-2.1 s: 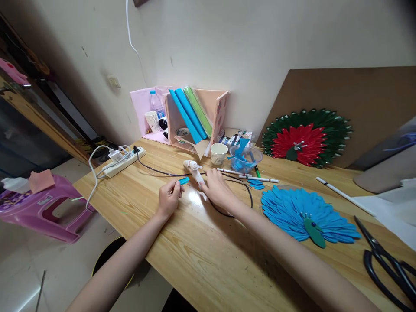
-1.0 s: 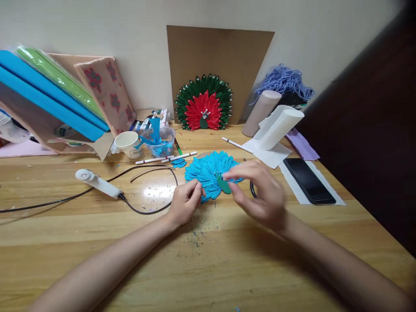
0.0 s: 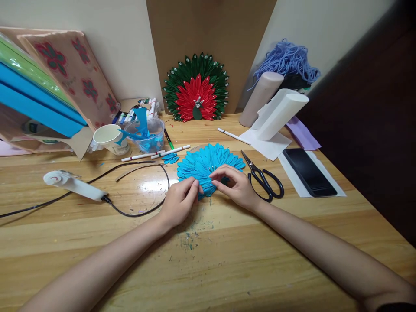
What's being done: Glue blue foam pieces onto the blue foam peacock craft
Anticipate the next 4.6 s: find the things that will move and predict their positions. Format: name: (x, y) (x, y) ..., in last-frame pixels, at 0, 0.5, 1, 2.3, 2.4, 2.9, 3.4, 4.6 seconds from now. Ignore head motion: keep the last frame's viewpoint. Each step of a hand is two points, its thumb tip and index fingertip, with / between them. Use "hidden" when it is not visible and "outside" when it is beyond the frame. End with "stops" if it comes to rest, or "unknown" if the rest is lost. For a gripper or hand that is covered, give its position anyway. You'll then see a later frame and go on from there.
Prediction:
right hand: (213, 183)/(211, 180) (213, 182)/(213, 182) (213, 183)/(215, 184) (212, 186)/(211, 184) (212, 186)/(212, 185) (213, 185)/(213, 186) (214, 185)/(215, 187) (217, 179)/(217, 181)

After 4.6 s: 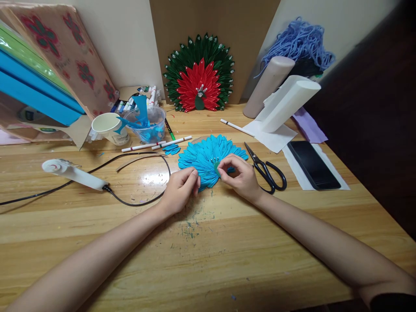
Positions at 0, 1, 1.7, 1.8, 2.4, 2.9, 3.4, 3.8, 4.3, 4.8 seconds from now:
left hand: (199, 171)/(198, 189) (205, 178)/(200, 196) (202, 174)/(200, 192) (203, 174)/(201, 193) (200, 175)/(204, 171) (205, 176)/(203, 177) (207, 178)/(204, 179) (209, 180)/(205, 180) (208, 179)/(207, 178) (207, 178)/(204, 180)

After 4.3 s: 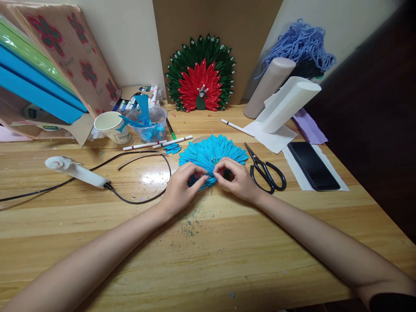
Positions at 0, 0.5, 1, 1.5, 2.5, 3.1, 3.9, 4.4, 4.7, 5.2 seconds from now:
white hot glue gun: (76, 171) (76, 171) (76, 171) (76, 171) (73, 173) (84, 192) (89, 189) stops
small blue foam feather: hidden hidden hidden hidden (50, 197) (57, 194) stops
left hand: (208, 178)/(207, 177) (207, 177)/(204, 179) (207, 176)/(204, 178) (181, 175)/(179, 181) (40, 199)/(45, 205) (48, 196)/(51, 202) stops
right hand: (215, 174)/(216, 176) (215, 174)/(216, 176) (215, 174)/(216, 177) (217, 172)/(217, 175) (82, 181)/(87, 182) (96, 199)/(100, 199) (101, 198)/(105, 196) stops

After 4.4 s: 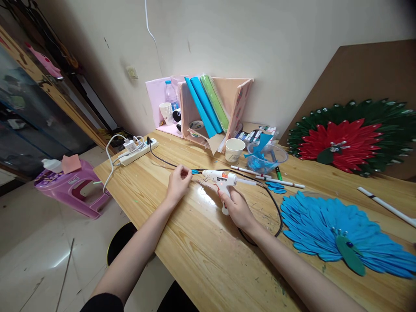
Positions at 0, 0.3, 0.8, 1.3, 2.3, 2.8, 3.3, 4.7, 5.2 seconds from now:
white hot glue gun: (220, 181) (221, 181) (220, 181) (214, 167) (204, 170) stops
blue foam peacock: (337, 232) (337, 232) (337, 232) (337, 232) (337, 232) (317, 220) (322, 225) (316, 277) (315, 277)
small blue foam feather: (196, 172) (195, 172) (194, 171) (188, 163) (313, 212) (306, 212) (295, 206) (273, 210) (273, 214)
left hand: (192, 171)/(190, 174) (191, 171)/(189, 174) (192, 171)/(189, 174) (184, 163)/(181, 167) (288, 217)/(303, 218) (292, 212)/(295, 211) (287, 210)/(284, 205) (268, 204)/(269, 205) (268, 207)/(270, 207)
right hand: (220, 190)/(216, 192) (220, 190)/(216, 190) (219, 189)/(215, 190) (211, 175)/(208, 176) (399, 258)/(381, 250) (372, 216)/(369, 214) (349, 212)/(386, 228) (296, 228)/(290, 225) (290, 233)/(287, 231)

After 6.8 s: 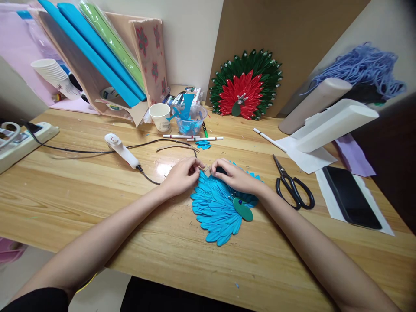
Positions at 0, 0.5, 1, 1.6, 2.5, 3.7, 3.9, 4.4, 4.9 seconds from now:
blue foam peacock: (223, 204) (223, 204) (223, 204) (223, 204) (235, 185) stops
small blue foam feather: hidden hidden hidden hidden hidden (207, 138) (207, 138) (151, 174) (107, 172)
left hand: (198, 171)/(203, 169) (200, 172)/(204, 171) (203, 174)/(203, 173) (201, 169)/(201, 166) (216, 222)/(231, 213) (203, 138)/(203, 140) (204, 137)/(202, 139) (143, 174)/(149, 172) (102, 175)/(107, 174)
right hand: (214, 173)/(214, 176) (213, 175)/(211, 175) (211, 176)/(209, 177) (212, 172)/(211, 174) (237, 160)/(248, 166) (251, 145)/(251, 152) (245, 148)/(246, 155) (178, 165)/(179, 171) (120, 162)/(125, 160)

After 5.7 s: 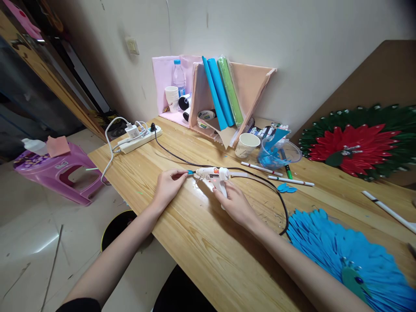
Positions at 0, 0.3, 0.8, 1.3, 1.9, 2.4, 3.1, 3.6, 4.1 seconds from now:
white hot glue gun: (214, 176) (214, 175) (216, 174) (214, 154) (205, 156) stops
blue foam peacock: (347, 263) (347, 263) (347, 263) (347, 263) (347, 263) (336, 258) (330, 263) stops
small blue foam feather: (190, 172) (190, 173) (189, 171) (187, 169) (264, 204) (338, 205) (315, 210) (318, 216) (315, 216)
left hand: (187, 174)/(188, 172) (188, 174)/(189, 173) (188, 174)/(187, 171) (184, 170)/(183, 169) (259, 200)/(255, 195) (339, 200)/(335, 201) (321, 205)/(317, 208) (322, 211)/(320, 214) (317, 208)/(321, 216)
right hand: (215, 188)/(210, 186) (215, 188)/(209, 184) (216, 187)/(212, 187) (211, 164)/(209, 166) (281, 190)/(273, 183) (368, 225)/(349, 219) (329, 224)/(325, 224) (333, 224)/(328, 226) (333, 224)/(329, 227)

